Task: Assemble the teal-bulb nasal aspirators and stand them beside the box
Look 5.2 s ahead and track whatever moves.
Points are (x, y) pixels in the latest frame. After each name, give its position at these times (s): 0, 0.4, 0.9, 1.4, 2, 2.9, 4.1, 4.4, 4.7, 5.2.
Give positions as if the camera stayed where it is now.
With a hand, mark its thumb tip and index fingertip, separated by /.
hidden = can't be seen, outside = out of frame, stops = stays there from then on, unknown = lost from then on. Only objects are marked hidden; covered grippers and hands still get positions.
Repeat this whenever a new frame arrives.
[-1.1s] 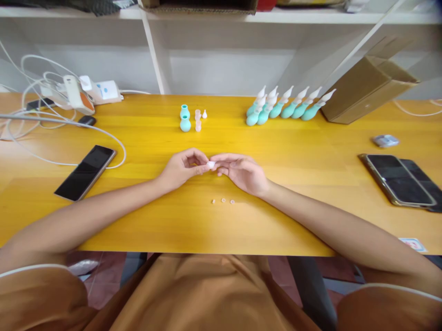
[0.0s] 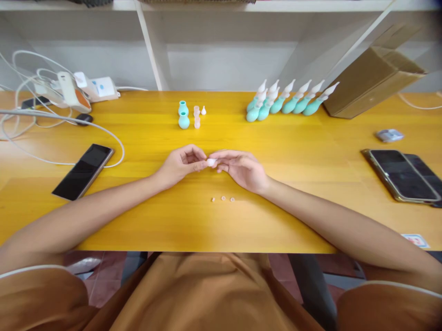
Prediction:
white pointed nozzle tip: (211, 163) (221, 147) (213, 154) (216, 159) hidden hidden hidden hidden hidden hidden
clear plastic chamber: (197, 122) (197, 122) hidden hidden (219, 171) (216, 167) (218, 165) (216, 164) (217, 159) (217, 159)
tiny translucent valve ring: (213, 199) (213, 199) (213, 199) (213, 199) (213, 199) (213, 199) (211, 169) hidden hidden hidden
left hand: (211, 164)/(203, 159) (192, 133)/(196, 131) (198, 125)/(203, 117) (202, 123)/(204, 121) (219, 180)/(213, 171) (206, 191)/(210, 195) (212, 172)/(210, 170) (213, 170)/(209, 168) (212, 168)/(208, 166) (216, 170)/(203, 165)
right hand: (227, 163)/(213, 158) (236, 149)/(223, 143) (221, 154)/(213, 153) (223, 156)/(214, 156) (220, 162)/(215, 162) (229, 154)/(223, 169) (223, 166)/(220, 161) (221, 167)/(217, 160) (222, 164)/(219, 156) (220, 166)/(222, 157)

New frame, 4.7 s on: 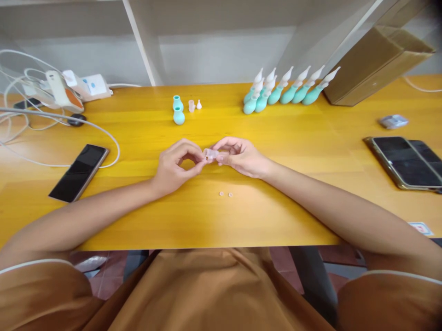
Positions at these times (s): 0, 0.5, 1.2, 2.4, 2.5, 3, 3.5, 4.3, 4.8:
clear plastic chamber: (212, 154) (212, 154) (210, 159) (226, 138) (223, 143) (207, 163) (203, 159) (205, 160) (207, 158)
left hand: (208, 164)/(203, 162) (211, 166)/(198, 161) (213, 171)/(197, 159) (207, 161)/(203, 150) (207, 162)/(206, 146) (212, 170)/(206, 161) (212, 165)/(207, 159) stops
right hand: (217, 159)/(215, 151) (215, 162)/(217, 152) (215, 169)/(216, 157) (228, 142)/(228, 138) (225, 147)/(226, 141) (219, 153)/(219, 151) (218, 163)/(214, 158) (213, 166)/(214, 158) (216, 166)/(220, 158)

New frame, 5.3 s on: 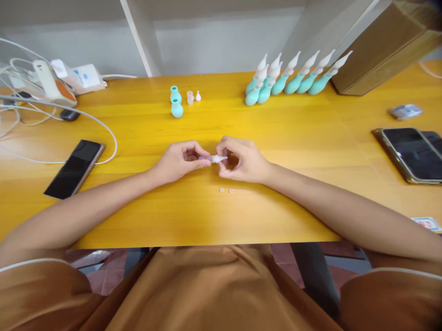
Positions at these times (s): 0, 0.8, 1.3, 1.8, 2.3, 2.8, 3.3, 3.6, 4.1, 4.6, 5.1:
white pointed nozzle tip: (218, 159) (217, 160) (216, 160) (214, 155) (213, 150) (214, 159) (222, 152) (226, 148) (232, 139) (229, 145) (225, 155)
clear plastic chamber: (209, 159) (208, 160) (207, 160) (206, 156) (202, 150) (204, 161) (210, 162) (216, 150) (222, 139) (219, 146) (215, 157)
teal rubber bulb: (177, 109) (177, 109) (177, 109) (177, 109) (177, 109) (177, 109) (177, 109) (177, 109) (174, 107) (197, 155) (198, 161)
left hand: (215, 165)/(206, 159) (213, 166)/(206, 161) (212, 167)/(205, 159) (212, 162)/(206, 158) (206, 155)/(201, 157) (211, 167)/(204, 165) (212, 165)/(206, 166) (194, 135)/(188, 130) (177, 113)/(167, 106) (201, 160)/(200, 152) (204, 161)/(205, 161)
right hand: (222, 166)/(221, 161) (221, 161)/(214, 160) (219, 164)/(216, 162) (218, 165)/(217, 159) (229, 131)/(232, 150) (209, 141)/(225, 162) (207, 140)/(224, 165) (224, 123)/(233, 155) (234, 111)/(240, 144) (231, 117)/(236, 152) (228, 138)/(237, 160)

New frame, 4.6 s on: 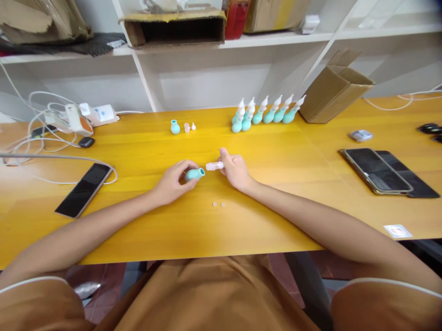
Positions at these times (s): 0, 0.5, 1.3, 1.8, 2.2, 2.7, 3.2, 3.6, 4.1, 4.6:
white pointed nozzle tip: (220, 165) (212, 174) hidden hidden hidden hidden (214, 177) (204, 173) (205, 183) hidden
clear plastic chamber: (212, 166) (207, 176) (210, 193) (213, 190) (211, 189) (209, 188) (206, 180) (199, 177) (198, 185) (228, 131)
teal rubber bulb: (195, 174) (194, 179) (192, 197) (196, 193) (196, 192) (195, 191) (191, 184) (185, 182) (185, 188) (233, 146)
left hand: (198, 178)/(197, 172) (200, 179)/(201, 179) (206, 188)/(198, 199) (209, 196)/(203, 195) (206, 195)/(205, 191) (205, 195)/(204, 190) (202, 181)/(202, 182) (197, 167)/(198, 182) (199, 171)/(199, 184) (199, 169)/(203, 183)
right hand: (220, 145)/(227, 171) (218, 160)/(228, 178) (220, 197)/(230, 192) (222, 188)/(229, 191) (220, 183)/(227, 189) (218, 179)/(225, 188) (229, 166)/(233, 177) (221, 183)/(227, 184) (215, 183)/(227, 189) (268, 114)/(282, 119)

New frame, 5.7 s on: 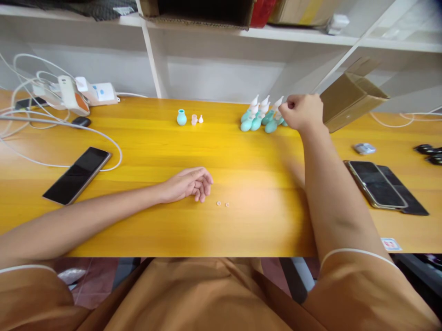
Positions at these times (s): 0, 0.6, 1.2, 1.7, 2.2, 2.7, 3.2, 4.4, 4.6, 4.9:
white pointed nozzle tip: (201, 120) (201, 120) (201, 120) (204, 120) (217, 160) (210, 162) (204, 165) stops
left hand: (208, 168)/(209, 184) (209, 170)/(210, 185) (210, 171)/(209, 186) (212, 182)/(210, 189) (218, 206)/(219, 205) (208, 173)/(203, 171) (207, 169)/(201, 167) stops
right hand: (285, 108)/(286, 112) (293, 100)/(289, 106) (209, 127)/(201, 125) (212, 127)/(202, 121) (223, 160)/(216, 158) (222, 166)/(212, 158) (223, 172)/(208, 161) stops

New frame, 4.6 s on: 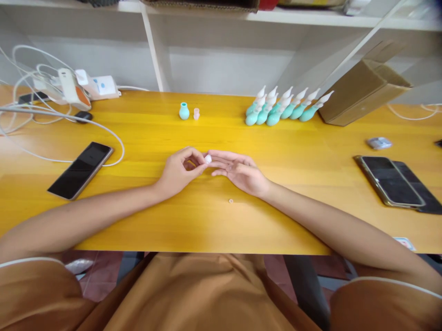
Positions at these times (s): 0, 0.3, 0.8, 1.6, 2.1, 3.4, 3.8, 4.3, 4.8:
white pointed nozzle tip: (208, 159) (207, 159) (208, 160) (209, 161) (211, 162) (217, 161) stops
clear plastic chamber: (196, 114) (196, 114) (196, 114) (196, 114) (196, 114) hidden (235, 151) (241, 151) (239, 151)
left hand: (209, 165)/(203, 164) (209, 165)/(201, 164) (211, 166)/(201, 163) (209, 167)/(200, 162) (203, 164)/(202, 161) (210, 116)/(203, 117) (233, 154)/(232, 151) (226, 185)/(231, 185) (231, 201)/(228, 202)
right hand: (225, 169)/(210, 154) (225, 170)/(210, 154) (224, 171)/(210, 156) (222, 166)/(210, 156) (222, 167)/(205, 161) (232, 151)/(225, 146) (247, 131)/(228, 153) (253, 127)/(243, 159) (250, 130)/(241, 159)

